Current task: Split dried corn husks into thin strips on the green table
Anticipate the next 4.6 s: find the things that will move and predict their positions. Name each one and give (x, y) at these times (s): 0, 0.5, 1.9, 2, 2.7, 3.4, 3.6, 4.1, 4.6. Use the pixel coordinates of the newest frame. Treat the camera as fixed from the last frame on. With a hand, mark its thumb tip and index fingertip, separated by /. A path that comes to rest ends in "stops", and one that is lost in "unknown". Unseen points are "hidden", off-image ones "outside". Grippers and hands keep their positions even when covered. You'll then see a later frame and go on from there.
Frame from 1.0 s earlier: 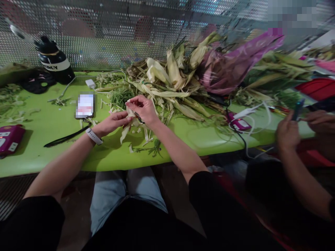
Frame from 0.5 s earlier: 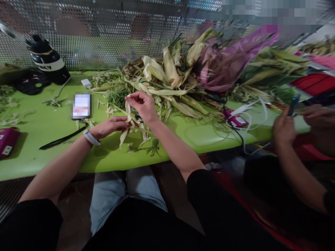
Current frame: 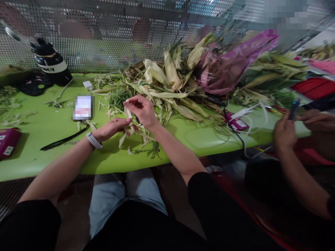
pale dried corn husk piece: (129, 121) (134, 131) (117, 107) (118, 107) (118, 109) (121, 108) (121, 109) (122, 109) (125, 107)
left hand: (133, 119)/(134, 130) (140, 137)/(132, 146) (122, 110)/(123, 110) (122, 110)/(122, 108) (122, 110)/(119, 113) (125, 113)/(123, 113) (123, 112)/(119, 111) (124, 111)/(119, 112) (127, 115)/(122, 116)
right hand: (124, 103)/(126, 105) (125, 101)/(127, 104) (131, 100)/(133, 101) (124, 110)/(129, 111) (127, 116)/(133, 121) (124, 110)/(126, 114) (124, 111)/(125, 114) (124, 110)/(125, 112) (127, 106)/(127, 108)

